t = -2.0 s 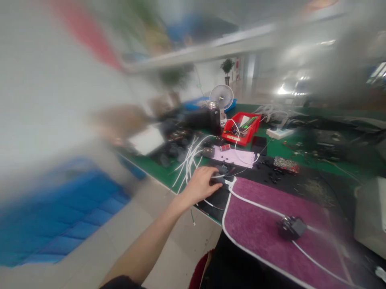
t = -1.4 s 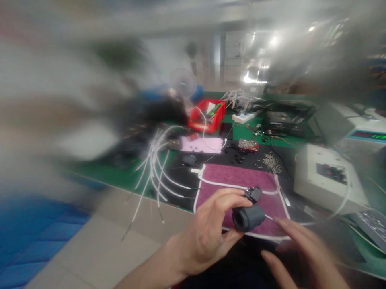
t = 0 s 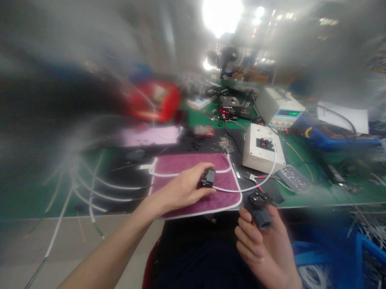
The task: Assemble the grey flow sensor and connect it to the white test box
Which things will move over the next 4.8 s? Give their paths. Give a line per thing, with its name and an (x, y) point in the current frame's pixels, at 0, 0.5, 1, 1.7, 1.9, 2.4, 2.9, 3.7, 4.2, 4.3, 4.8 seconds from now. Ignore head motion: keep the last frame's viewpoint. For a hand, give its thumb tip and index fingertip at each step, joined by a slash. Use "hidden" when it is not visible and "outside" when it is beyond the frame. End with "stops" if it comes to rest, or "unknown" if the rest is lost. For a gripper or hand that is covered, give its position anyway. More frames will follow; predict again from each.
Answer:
grey plastic flow sensor pipe body: (259, 211) (251, 203) (250, 207) (245, 207) (248, 200) (239, 201) (235, 197) (238, 202) (237, 203) (237, 203) (230, 198)
black sensor housing with white cable: (208, 177) (212, 188) (222, 201) (222, 197) (226, 192) (213, 195) (212, 193) (212, 198) (216, 201) (217, 200) (211, 195)
left hand: (215, 190)/(216, 166) (202, 168)/(222, 171) (198, 176)/(228, 185) (204, 158)/(232, 180) (205, 162)/(236, 172) (198, 180)/(219, 176) (196, 181)/(214, 175) (197, 196)/(213, 177) (208, 198)/(223, 180) (209, 198)/(223, 180) (199, 183)/(214, 178)
right hand: (266, 204)/(250, 222) (244, 209)/(247, 202) (235, 216)/(244, 200) (230, 210)/(241, 200) (235, 207)/(244, 194) (225, 210)/(229, 196) (224, 208)/(230, 188) (226, 207)/(231, 191) (226, 209)/(229, 191) (226, 209)/(229, 191) (223, 207)/(225, 188)

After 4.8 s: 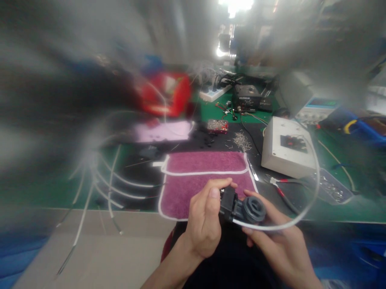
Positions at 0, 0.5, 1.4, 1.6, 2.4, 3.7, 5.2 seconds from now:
grey plastic flow sensor pipe body: (251, 210) (258, 208) (252, 201) (251, 201) (252, 206) (237, 202) (242, 175)
black sensor housing with white cable: (227, 204) (239, 205) (238, 201) (237, 202) (238, 203) (229, 197) (241, 193)
left hand: (214, 191)/(232, 184) (226, 194)/(240, 184) (224, 187)/(239, 183) (222, 187)/(238, 183) (220, 192)/(237, 183) (235, 211)/(246, 183) (240, 178)/(249, 178)
right hand: (242, 221)/(244, 195) (257, 202)/(251, 198) (265, 188)/(253, 190) (262, 189)/(252, 191) (262, 193)/(252, 196) (266, 179)/(248, 182) (326, 187)/(321, 185)

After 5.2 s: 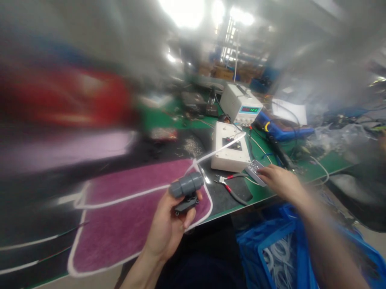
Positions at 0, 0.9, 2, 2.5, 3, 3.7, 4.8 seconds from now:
grey plastic flow sensor pipe body: (186, 185) (183, 182) (182, 182) (191, 183) (193, 183) (182, 177) (185, 182)
black sensor housing with white cable: (186, 206) (182, 202) (180, 203) (185, 204) (185, 204) (181, 199) (182, 202)
small silver screw: hidden (214, 197) (198, 200) (188, 199) (185, 200) hidden (197, 190)
left hand: (184, 190)/(194, 187) (177, 190)/(190, 188) (175, 191)/(188, 188) (183, 192)/(184, 180) (185, 192)/(185, 180) (176, 189)/(185, 184) (178, 192)/(181, 182)
right hand: (260, 175)/(258, 174) (219, 194)/(217, 198) (210, 204)/(200, 202) (197, 202)/(191, 201) (195, 203)/(185, 203) (204, 205)/(203, 202) (198, 197)/(204, 195)

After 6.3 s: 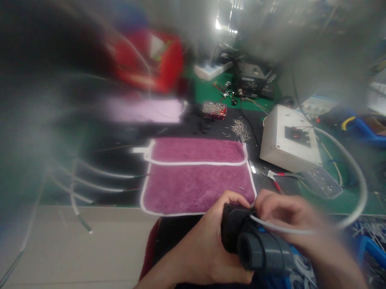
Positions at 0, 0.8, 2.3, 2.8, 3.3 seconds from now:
grey plastic flow sensor pipe body: (264, 252) (266, 258) (265, 257) (267, 259) (268, 259)
black sensor housing with white cable: (235, 226) (236, 232) (238, 236) stops
left hand: (256, 288)/(249, 212) outside/(251, 220) (264, 288)/(248, 222) outside/(250, 225) (266, 288)/(252, 226)
right hand: (261, 222)/(265, 227) (257, 231)/(261, 233) unknown

